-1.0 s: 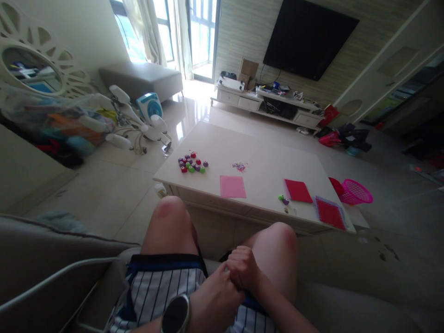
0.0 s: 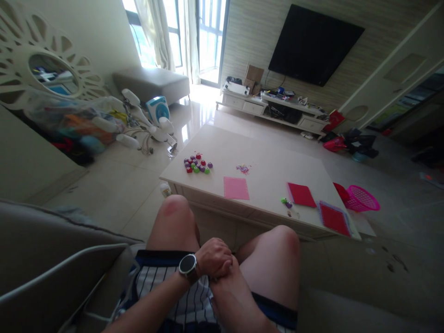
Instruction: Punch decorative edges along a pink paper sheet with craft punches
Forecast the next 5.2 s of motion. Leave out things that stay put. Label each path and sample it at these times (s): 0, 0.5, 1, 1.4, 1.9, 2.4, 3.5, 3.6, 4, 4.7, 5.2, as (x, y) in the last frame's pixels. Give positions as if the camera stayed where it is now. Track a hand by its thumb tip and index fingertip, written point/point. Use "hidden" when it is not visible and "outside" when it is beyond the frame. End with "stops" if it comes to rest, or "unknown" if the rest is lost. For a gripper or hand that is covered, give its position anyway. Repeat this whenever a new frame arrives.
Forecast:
green craft punch: (284, 201) (284, 201) (284, 201) (284, 201) (284, 201) (284, 201) (284, 201) (284, 201) (283, 199) (252, 196) (250, 196)
left hand: (232, 261)/(225, 268) (236, 255)/(227, 260) (236, 259)/(224, 267) (236, 261)/(225, 268) (251, 278)/(236, 277) (246, 271)/(234, 275) (254, 223)/(255, 222) (250, 215)/(252, 214) (236, 198)/(241, 196) (236, 194)/(239, 197) (235, 198)/(240, 197)
right hand: (214, 292)/(213, 283) (215, 291)/(211, 281) (221, 284)/(219, 275) (221, 288)/(221, 277) (221, 307)/(216, 294) (214, 324)/(216, 309) unknown

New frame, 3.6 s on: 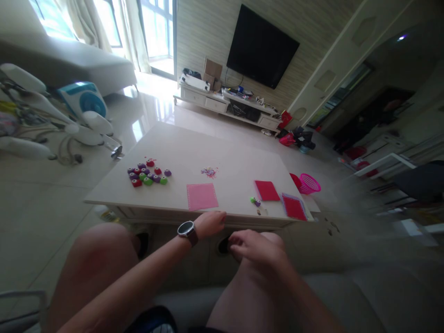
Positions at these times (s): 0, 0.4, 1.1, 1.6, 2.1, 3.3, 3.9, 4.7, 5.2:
green craft punch: (253, 200) (252, 199) (221, 201) (219, 202) (216, 201) stops
left hand: (220, 224)/(223, 223) (204, 208)/(209, 204) (203, 203)/(207, 205) (202, 208)/(208, 205) (204, 208)/(208, 206) (206, 207)/(209, 206) (206, 207)/(209, 206) (205, 204)/(208, 203) (206, 205)/(205, 205)
right hand: (237, 238)/(235, 237) (255, 199)/(251, 195) (222, 204)/(221, 199) (221, 204)/(219, 202) (219, 203)/(217, 202) (218, 203)/(215, 203) (218, 203)/(215, 203) (214, 202)/(215, 203) (214, 202)/(215, 204)

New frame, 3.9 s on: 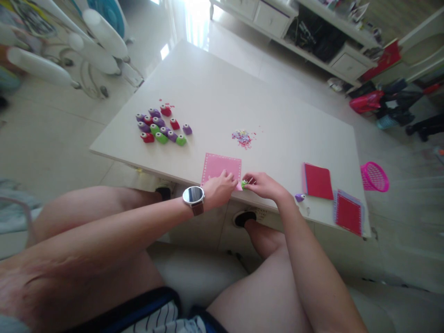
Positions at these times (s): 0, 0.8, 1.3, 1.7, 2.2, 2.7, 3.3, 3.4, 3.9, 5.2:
green craft punch: (243, 184) (240, 184) (240, 183) (237, 183) (238, 184) (239, 185) (251, 180) (257, 180) (258, 181) (220, 157)
left hand: (230, 189)/(234, 187) (230, 185)/(234, 182) (231, 184)/(229, 183) (243, 184)/(229, 184) (241, 180)/(228, 180) (238, 182)/(231, 181) (231, 183)/(229, 181) (230, 184)/(229, 181) (231, 183)/(229, 181) (221, 160)/(221, 158)
right hand: (247, 187)/(242, 184) (242, 184)/(243, 185) (241, 183)/(242, 185) (240, 182)/(241, 184) (236, 182)/(245, 182) (236, 182)/(244, 184) (254, 184)/(250, 180) (259, 184)/(255, 180) (256, 185)/(247, 183) (242, 169)/(240, 162)

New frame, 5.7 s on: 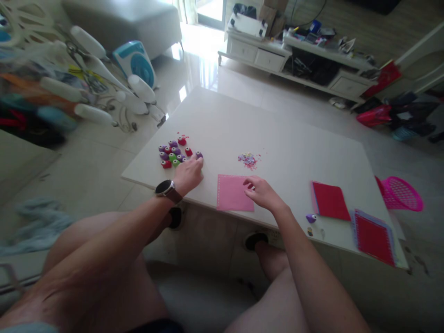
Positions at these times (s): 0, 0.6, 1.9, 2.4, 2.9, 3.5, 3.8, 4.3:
green craft punch: (213, 167) (195, 153) stops
purple craft punch: (311, 218) hidden (250, 198) (248, 199) (252, 199) stops
left hand: (200, 172)/(201, 170) (225, 186)/(226, 181) (237, 207)/(240, 208) (238, 207)/(240, 208) (238, 207)/(239, 210) (240, 205)/(243, 205) stops
right hand: (247, 191)/(244, 188) (287, 199)/(284, 197) (254, 203)/(251, 197) (252, 200)/(251, 198) (259, 200)/(252, 197) (255, 203)/(250, 200) stops

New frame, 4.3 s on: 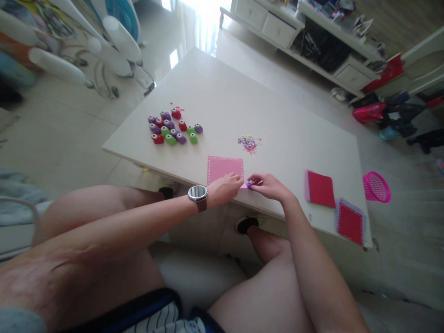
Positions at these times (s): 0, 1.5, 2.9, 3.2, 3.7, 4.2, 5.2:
purple craft punch: (250, 185) (246, 188) (244, 187) (245, 188) (251, 185) (258, 184) (259, 181)
left hand: (237, 189)/(238, 189) (235, 187)/(233, 186) (250, 184)/(236, 185) (245, 185)/(236, 186) (235, 183)/(236, 185) (235, 184)/(237, 184) (244, 180)/(243, 178)
right hand: (251, 187)/(247, 185) (247, 188)/(248, 188) (243, 187)/(251, 187) (245, 187)/(251, 187) (255, 188)/(250, 186) (260, 188)/(251, 185) (260, 183)/(256, 180)

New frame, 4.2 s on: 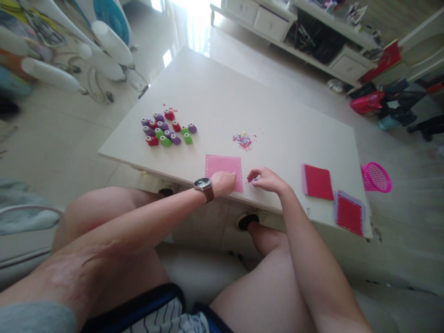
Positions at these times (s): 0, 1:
left hand: (232, 182)/(234, 182) (241, 177)/(240, 176)

